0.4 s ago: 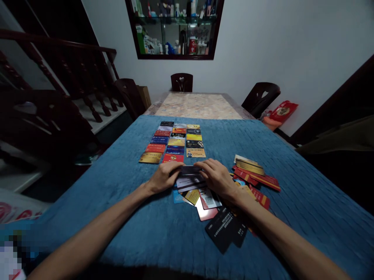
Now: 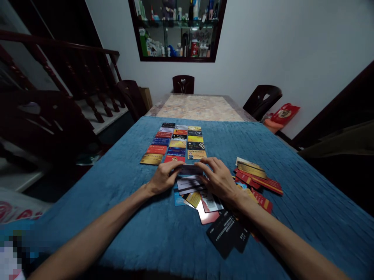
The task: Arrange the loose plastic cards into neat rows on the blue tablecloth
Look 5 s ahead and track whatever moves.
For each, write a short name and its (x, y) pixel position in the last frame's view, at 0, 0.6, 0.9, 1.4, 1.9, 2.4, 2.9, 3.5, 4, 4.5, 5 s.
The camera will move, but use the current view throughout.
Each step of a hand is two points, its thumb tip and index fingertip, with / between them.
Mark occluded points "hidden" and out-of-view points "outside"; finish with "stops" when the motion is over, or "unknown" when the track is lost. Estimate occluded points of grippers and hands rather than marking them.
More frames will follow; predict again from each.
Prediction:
lavender card with black stripe: (189, 170) (190, 165) (189, 159) (186, 151) (176, 141) (171, 126) (168, 126) (167, 127) stops
left hand: (180, 169)/(186, 165) (180, 165)/(186, 159) (180, 162)/(184, 153) (176, 159)/(183, 143) (170, 149)/(176, 136) (164, 132)/(169, 123) (161, 130)/(165, 126) (161, 131)/(165, 128) (161, 132)/(165, 131) stops
right hand: (200, 173)/(194, 166) (202, 169)/(195, 161) (199, 165)/(194, 154) (194, 158)/(191, 146) (188, 148)/(182, 137) (179, 132)/(176, 125) (174, 130)/(172, 126) (173, 131)/(173, 130) stops

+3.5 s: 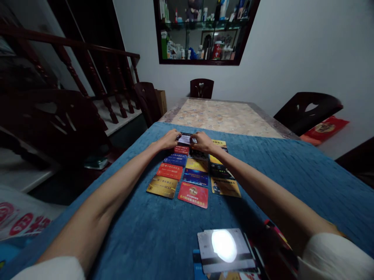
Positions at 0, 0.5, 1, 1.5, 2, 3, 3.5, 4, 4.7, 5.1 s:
gold card with black stripe: outside outside outside outside outside outside outside outside (312, 273) (302, 262)
left hand: (176, 142)/(181, 139) (175, 144)/(181, 142) (175, 144)/(179, 143) (176, 144)/(179, 144) (176, 142)/(179, 140) (208, 163)/(212, 167) (272, 236)/(276, 241) outside outside/(291, 275) (293, 269)/(291, 270)
right hand: (191, 145)/(191, 142) (191, 146)/(189, 145) (192, 146)/(189, 145) (192, 145)/(190, 146) (193, 145)/(191, 142) (228, 169)/(221, 170) (267, 203)/(258, 203) (287, 219)/(276, 218) outside/(300, 263) (307, 276)/(287, 250)

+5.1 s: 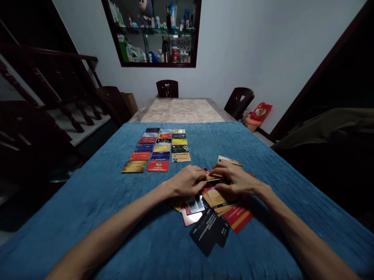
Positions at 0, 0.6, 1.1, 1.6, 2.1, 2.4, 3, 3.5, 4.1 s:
gold card with black stripe: (213, 180) (208, 172) (206, 170) (207, 168) (204, 164) (201, 162) (187, 152) (182, 155) (180, 157)
left hand: (206, 183)/(208, 185) (195, 172)/(205, 172) (196, 172)/(206, 167) (196, 171)/(205, 166) (194, 166)/(200, 161) (191, 164)/(197, 158) (180, 157)/(184, 144) (175, 161)/(177, 152) (175, 163)/(176, 157)
right hand: (215, 186)/(209, 179) (217, 172)/(211, 171) (215, 171)/(208, 166) (215, 171)/(208, 164) (210, 170)/(208, 160) (208, 167)/(206, 156) (194, 156)/(192, 146) (189, 159)/(185, 150) (187, 162)/(185, 154)

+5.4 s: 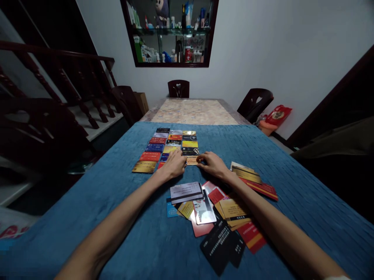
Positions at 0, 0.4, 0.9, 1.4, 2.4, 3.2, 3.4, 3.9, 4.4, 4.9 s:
red card with gold emblem: (216, 195) (216, 195) (216, 195) (216, 195) (216, 195) (216, 195) (217, 192) (211, 179) (214, 180) (217, 174)
left hand: (185, 164)/(186, 164) (183, 163)/(186, 164) (183, 164)/(186, 164) (188, 163)/(189, 165) (212, 182)/(206, 183) (220, 197)/(209, 195) (216, 191)/(207, 190) (205, 167)/(200, 170) (212, 168)/(209, 172) (213, 181)/(211, 174)
right hand: (198, 164)/(197, 162) (199, 165)/(196, 163) (199, 164)/(196, 162) (202, 158)/(199, 157) (216, 179)/(212, 178) (215, 178)/(211, 177) (215, 177)/(211, 176) (217, 173)/(211, 170) (217, 171)/(211, 164) (225, 167)/(221, 167)

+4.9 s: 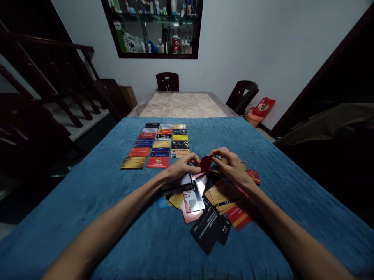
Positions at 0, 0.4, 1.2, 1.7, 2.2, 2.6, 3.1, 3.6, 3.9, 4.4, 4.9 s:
red card with gold emblem: (205, 164) (208, 167) (206, 167) (205, 168) (204, 167) (195, 165) (161, 160) (157, 164) stops
left hand: (201, 171)/(199, 165) (203, 177)/(201, 171) (202, 178)/(203, 162) (201, 177)/(203, 163) (199, 175)/(202, 163) (187, 173)/(193, 160) (156, 164)/(163, 154) (151, 166)/(157, 163) (152, 167)/(157, 165) (153, 167)/(155, 168) (153, 167)/(155, 170)
right hand: (212, 157)/(209, 158) (211, 160)/(210, 161) (216, 160)/(211, 151) (211, 176)/(205, 157) (209, 174)/(205, 159) (201, 172)/(197, 158) (170, 166)/(172, 153) (164, 169)/(167, 160) (164, 170)/(167, 160) (164, 170)/(167, 163) (164, 168)/(166, 164)

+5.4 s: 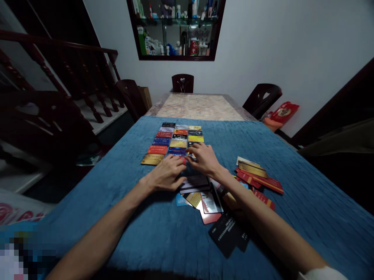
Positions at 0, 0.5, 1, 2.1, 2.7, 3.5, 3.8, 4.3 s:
lavender card with black stripe: (194, 184) (194, 184) (196, 181) (197, 177) (196, 169) (195, 165) (193, 164) (187, 152)
left hand: (185, 178)/(184, 173) (193, 193)/(191, 184) (191, 188)/(191, 183) (190, 176)/(192, 178) (184, 169)/(191, 168) (181, 163)/(188, 159) (181, 162)/(189, 157) (175, 157)/(184, 143)
right hand: (186, 157)/(185, 153) (199, 173)/(197, 169) (202, 191)/(199, 181) (203, 173)/(198, 173) (208, 168)/(202, 166) (202, 171)/(198, 159) (202, 169)/(198, 157) (194, 158)/(192, 147)

